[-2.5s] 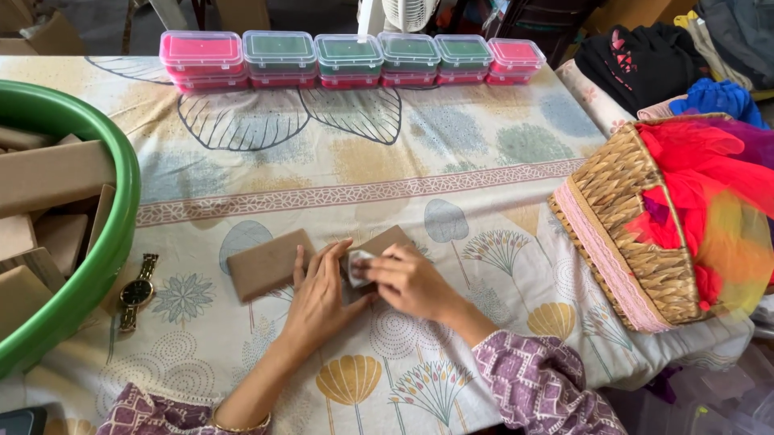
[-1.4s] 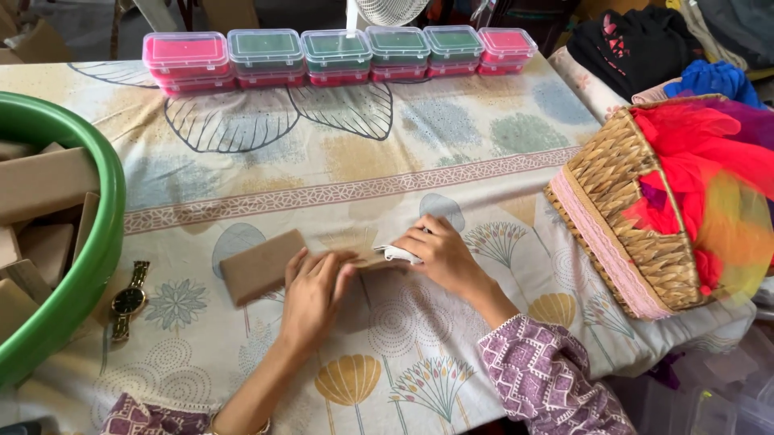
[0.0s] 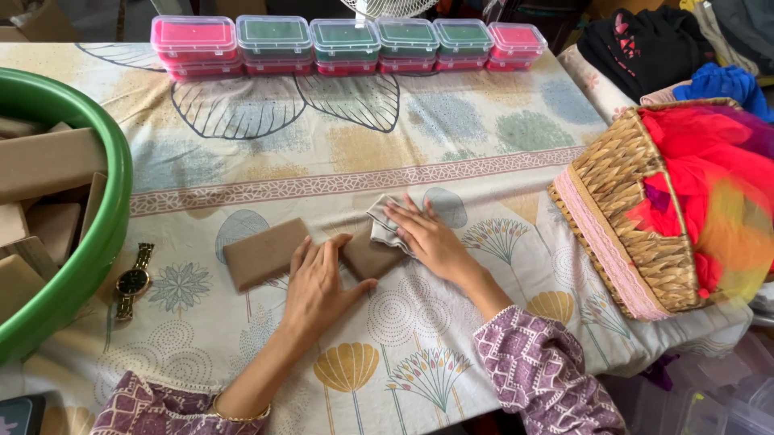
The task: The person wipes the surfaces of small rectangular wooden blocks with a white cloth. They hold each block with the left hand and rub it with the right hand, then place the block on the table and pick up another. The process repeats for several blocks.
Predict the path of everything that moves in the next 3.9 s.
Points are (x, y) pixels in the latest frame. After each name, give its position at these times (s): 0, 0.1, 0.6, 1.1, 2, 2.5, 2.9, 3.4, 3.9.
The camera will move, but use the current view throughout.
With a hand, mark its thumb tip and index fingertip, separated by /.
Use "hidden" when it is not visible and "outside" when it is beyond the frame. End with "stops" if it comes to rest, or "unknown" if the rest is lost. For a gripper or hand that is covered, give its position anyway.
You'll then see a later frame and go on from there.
small white cloth: (388, 224) (387, 225) (399, 236) (444, 206) (394, 239) (382, 228) (384, 231) (391, 247) (391, 241)
left hand: (378, 288)/(343, 235) (377, 287)/(344, 237) (346, 252)/(343, 243) (355, 265)/(344, 234) (377, 293)/(341, 234) (376, 290)/(341, 230) (375, 288)/(334, 226) (359, 265)/(349, 247) (365, 275)/(350, 235)
right hand: (398, 232)/(384, 208) (397, 236)/(383, 210) (398, 255)/(386, 224) (446, 205)/(450, 200) (389, 256)/(385, 240) (375, 263)/(364, 221) (389, 240)/(373, 212) (400, 261)/(382, 234) (394, 240)/(389, 223)

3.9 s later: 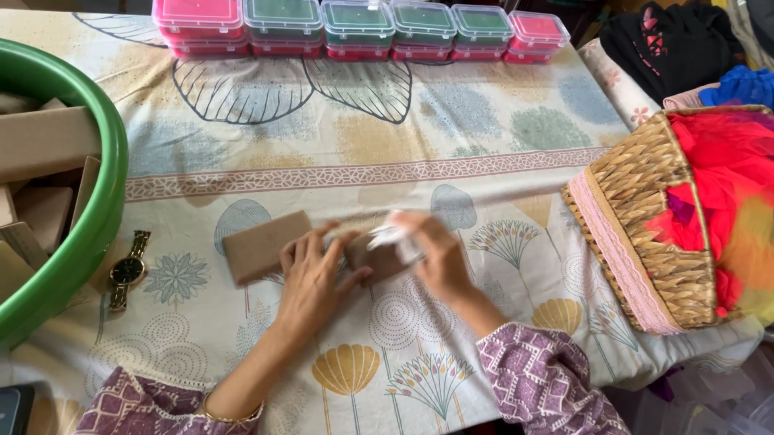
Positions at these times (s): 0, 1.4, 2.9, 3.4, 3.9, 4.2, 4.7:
small white cloth: (394, 237) (389, 236) (398, 220) (390, 221) (380, 230) (386, 219) (373, 229)
right hand: (397, 236)/(392, 218) (403, 252)/(388, 227) (409, 230)/(391, 216) (414, 237)/(388, 226) (399, 247)/(384, 244) (403, 232)/(384, 224) (395, 240)/(368, 235)

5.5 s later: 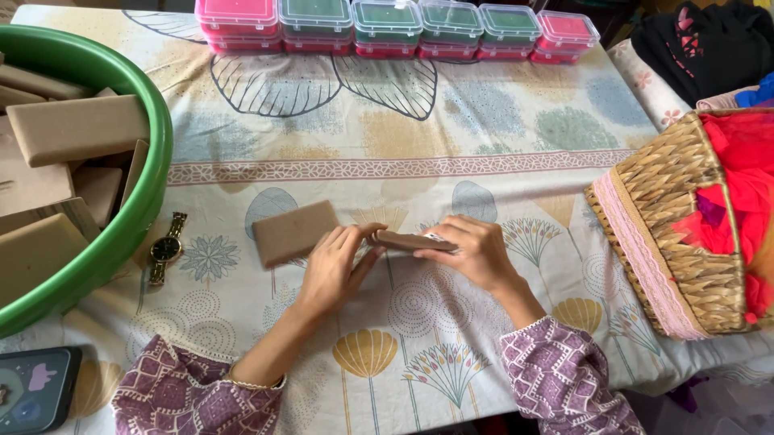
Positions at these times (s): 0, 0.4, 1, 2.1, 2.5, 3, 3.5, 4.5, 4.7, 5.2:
small rectangular brown wooden block: (412, 242) (415, 222) (399, 211) (409, 233) (407, 230) (403, 231) (414, 255) (405, 243) (403, 243) (415, 236)
small white cloth: (433, 238) (443, 205) (413, 201) (418, 211) (403, 218) (428, 224) (445, 210) (410, 223) (409, 223) (450, 226)
left hand: (380, 250)/(379, 227) (379, 253)/(367, 206) (382, 256)/(374, 212) (395, 272)/(377, 212) (395, 261)/(374, 221) (383, 242)/(368, 218) (393, 251)/(382, 215) (408, 275)/(382, 212) (406, 264)/(382, 212) (395, 246)/(388, 233)
right hand: (420, 254)/(425, 237) (439, 215)/(443, 192) (426, 220)/(404, 208) (431, 226)/(416, 214) (400, 264)/(395, 221) (431, 238)/(424, 210) (437, 221)/(446, 196) (413, 241)/(397, 232) (413, 245)/(406, 227) (428, 244)/(424, 223)

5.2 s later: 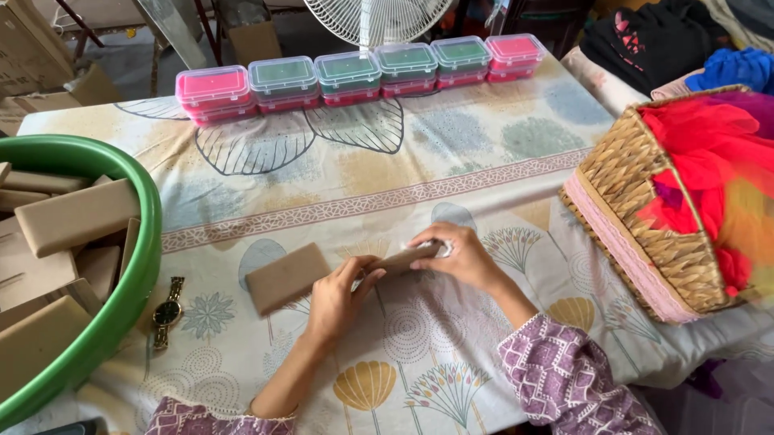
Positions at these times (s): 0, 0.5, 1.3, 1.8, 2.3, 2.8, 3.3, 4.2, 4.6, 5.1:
small rectangular brown wooden block: (400, 261) (401, 254) (395, 257) (401, 256) (399, 253) (390, 259) (386, 257) (386, 272) (392, 267) (385, 264)
small white cloth: (433, 247) (381, 255) (379, 257) (373, 257) (378, 261) (398, 246) (409, 255) (395, 256) (391, 259) (400, 249)
left hand: (381, 274)/(373, 262) (392, 287)/(367, 244) (392, 290)/(353, 235) (388, 293)/(357, 237) (385, 290)/(358, 239) (393, 289)/(360, 245) (381, 270)/(348, 248) (394, 310)/(363, 245) (397, 298)/(364, 241) (394, 299)/(368, 239)
right hand: (415, 267)/(407, 248) (392, 269)/(381, 251) (400, 267)/(372, 258) (377, 299)/(364, 256) (384, 320)/(368, 253) (391, 291)/(384, 231) (417, 264)/(396, 242) (398, 273)/(379, 252) (399, 269)/(375, 253) (394, 268)/(387, 230)

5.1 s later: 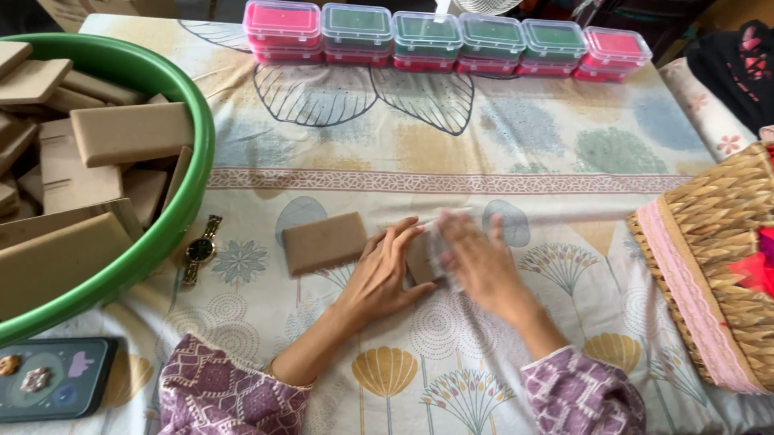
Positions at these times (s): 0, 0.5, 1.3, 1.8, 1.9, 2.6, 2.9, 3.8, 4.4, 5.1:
small white cloth: (447, 242) (453, 227) (429, 257) (442, 253) (452, 258) (447, 244) (456, 239) (457, 244) (445, 233) (439, 242)
left hand: (431, 291)/(418, 225) (433, 292)/(421, 228) (424, 294)/(417, 227) (429, 269)/(415, 230) (424, 264)/(416, 240) (438, 288)/(415, 221) (434, 307)/(414, 225) (436, 301)/(417, 221) (436, 296)/(417, 221) (428, 280)/(405, 225)
right hand: (438, 260)/(437, 218) (449, 249)/(436, 221) (417, 309)/(407, 241) (441, 285)/(430, 243) (451, 275)/(435, 246) (440, 265)/(433, 232) (445, 257)/(432, 225) (465, 250)/(450, 238) (457, 249)/(438, 232) (438, 288)/(436, 246)

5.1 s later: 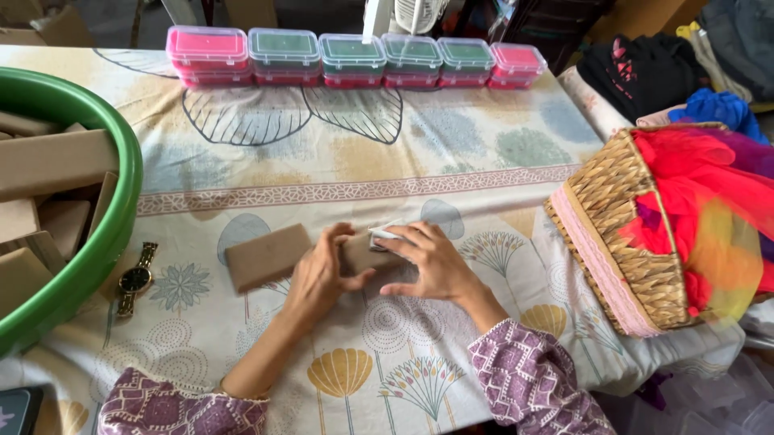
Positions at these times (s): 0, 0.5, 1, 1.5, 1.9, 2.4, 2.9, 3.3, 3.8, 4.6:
small white cloth: (382, 239) (423, 229) (372, 240) (365, 256) (364, 257) (376, 254) (406, 257) (378, 260) (360, 263) (391, 246)
left hand: (375, 276)/(348, 226) (368, 261)/(366, 244) (382, 287)/(352, 233) (379, 291)/(360, 226) (375, 289)/(360, 225) (380, 286)/(359, 225) (381, 287)/(360, 224) (378, 285)/(361, 224) (365, 283)/(360, 222) (381, 287)/(359, 225)
right hand: (386, 283)/(380, 243) (406, 248)/(413, 223) (384, 249)/(367, 235) (380, 263)/(360, 257) (373, 278)/(361, 267) (389, 263)/(378, 263) (412, 247)/(411, 256) (384, 266)/(381, 265) (366, 280)/(358, 277) (403, 248)/(395, 247)

